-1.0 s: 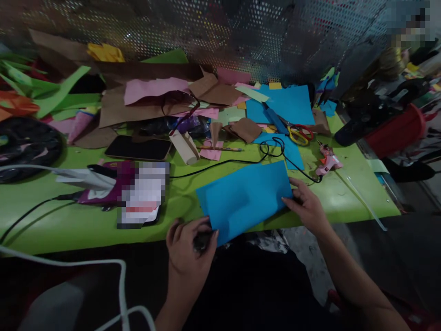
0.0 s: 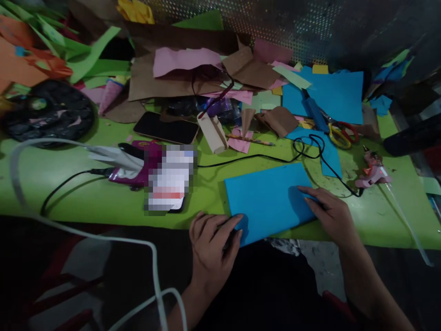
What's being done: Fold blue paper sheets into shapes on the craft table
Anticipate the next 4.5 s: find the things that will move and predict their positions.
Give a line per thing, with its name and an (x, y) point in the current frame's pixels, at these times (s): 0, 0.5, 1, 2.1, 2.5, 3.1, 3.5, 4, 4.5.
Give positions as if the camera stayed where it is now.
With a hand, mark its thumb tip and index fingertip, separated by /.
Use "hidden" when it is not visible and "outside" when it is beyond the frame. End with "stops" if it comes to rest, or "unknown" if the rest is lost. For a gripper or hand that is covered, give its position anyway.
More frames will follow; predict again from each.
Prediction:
left hand: (235, 228)/(242, 217) (233, 226)/(238, 214) (233, 228)/(239, 214) (232, 229)/(237, 214) (233, 229)/(238, 214) (232, 228)/(238, 213) (233, 228)/(239, 214) (241, 228)/(245, 211) (261, 224)/(259, 222)

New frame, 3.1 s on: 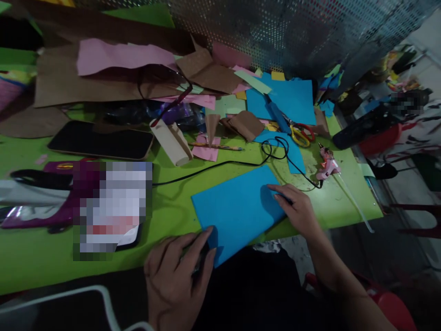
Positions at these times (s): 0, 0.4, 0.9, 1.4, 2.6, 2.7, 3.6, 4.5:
blue paper sheet: (238, 210) (238, 211) (239, 209) (239, 206) (242, 205) (245, 202) (243, 196) (245, 197)
left hand: (207, 248)/(212, 230) (207, 249)/(213, 232) (217, 246)/(220, 226) (238, 236)/(236, 234) (245, 246)/(254, 221) (241, 244)/(251, 219) (248, 235)/(249, 204) (242, 247)/(248, 217)
right hand: (276, 195)/(266, 187) (276, 195)/(266, 188) (275, 194)/(265, 187) (275, 194)/(264, 187) (278, 220)/(275, 197) (254, 266)/(242, 238) (271, 223)/(268, 202) (268, 234)/(256, 214)

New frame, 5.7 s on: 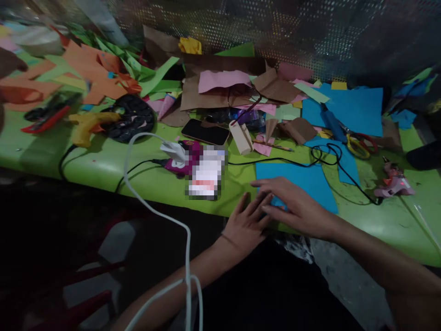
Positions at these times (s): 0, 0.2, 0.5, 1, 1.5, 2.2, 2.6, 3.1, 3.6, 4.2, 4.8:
blue paper sheet: (296, 188) (297, 187) (295, 186) (292, 186) (294, 199) (304, 204) (289, 184) (295, 186) (286, 186) stops
blue utility knife: (333, 123) (333, 123) (333, 123) (333, 123) (333, 123) (333, 123) (333, 123) (333, 123) (330, 117) (392, 224) (371, 241)
left hand: (271, 229)/(279, 209) (271, 229)/(271, 219) (270, 228)/(274, 217) (272, 227)/(280, 209) (276, 216)/(277, 189) (289, 222)/(300, 194) (263, 208)/(287, 201) (286, 220)/(298, 197) (294, 225)/(307, 203) (311, 204)/(319, 187) (310, 204)/(316, 186)
right hand: (264, 208)/(254, 199) (233, 197)/(224, 195) (225, 197)/(216, 195) (279, 234)/(269, 202) (312, 234)/(306, 210) (330, 221)/(314, 208) (303, 216)/(295, 200) (355, 143)/(349, 136) (337, 124)/(340, 120) (398, 240)/(393, 217) (380, 254)/(374, 234)

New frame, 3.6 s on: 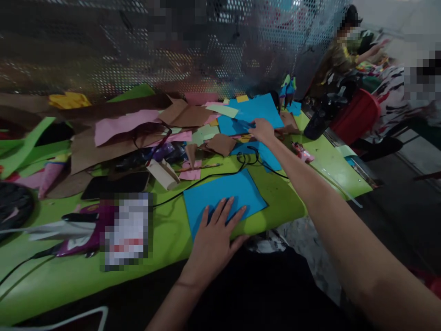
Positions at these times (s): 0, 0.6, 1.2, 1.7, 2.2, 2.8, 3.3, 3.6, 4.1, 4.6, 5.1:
blue utility knife: (243, 126) (302, 194) (301, 212) (300, 212) (297, 214) (294, 219) (283, 225) (284, 224) (283, 227) (274, 232) (274, 232)
left hand: (244, 233)/(247, 208) (250, 206)/(253, 188) (251, 207)/(251, 188) (252, 209)/(255, 192) unknown
right hand: (250, 130)/(252, 125) (309, 203)/(301, 187) (310, 219)/(300, 206) (307, 219)/(296, 207) (305, 221)/(295, 209) (302, 225)/(291, 213) (293, 233)/(280, 219) (293, 231)/(282, 216) (290, 233)/(280, 220) (284, 238)/(272, 225) (282, 238)/(272, 224)

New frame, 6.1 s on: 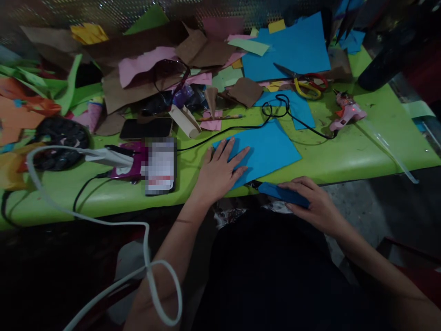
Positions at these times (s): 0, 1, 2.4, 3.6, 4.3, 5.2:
blue paper sheet: (256, 154) (256, 156) (226, 165) (236, 160) (245, 161) (245, 153)
blue paper half sheet: hidden hidden (226, 155) (258, 53) (262, 58) (262, 58)
blue utility knife: (280, 194) (269, 203) (310, 71) stops
left hand: (245, 168)/(248, 147) (245, 167)/(247, 148) (201, 144)/(196, 143) (258, 206)/(245, 172) (261, 196)/(262, 173) (245, 159)/(240, 170)
right hand: (289, 202)/(280, 187) (279, 211)/(266, 196) (274, 160)/(266, 140) (270, 89)/(260, 59) (289, 164)/(276, 166) (283, 179)/(272, 161)

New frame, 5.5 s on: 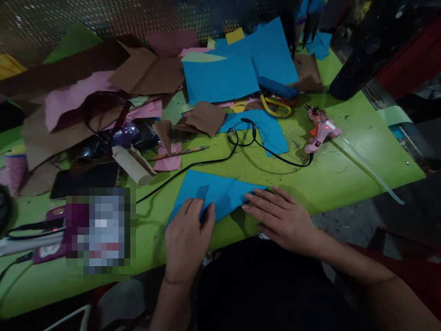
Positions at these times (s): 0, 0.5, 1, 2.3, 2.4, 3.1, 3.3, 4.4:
left hand: (211, 204)/(206, 219) (211, 201)/(204, 216) (210, 202)/(206, 212) (210, 201)/(202, 193) (210, 201)/(204, 195) (235, 228)/(234, 204) (242, 233)/(237, 206) (204, 256)/(198, 231)
right hand: (259, 225)/(242, 208) (258, 225)/(241, 208) (258, 225)/(241, 205) (258, 221)/(243, 205) (258, 221)/(243, 205) (257, 220)/(243, 205) (258, 220)/(243, 204) (270, 214)/(258, 198)

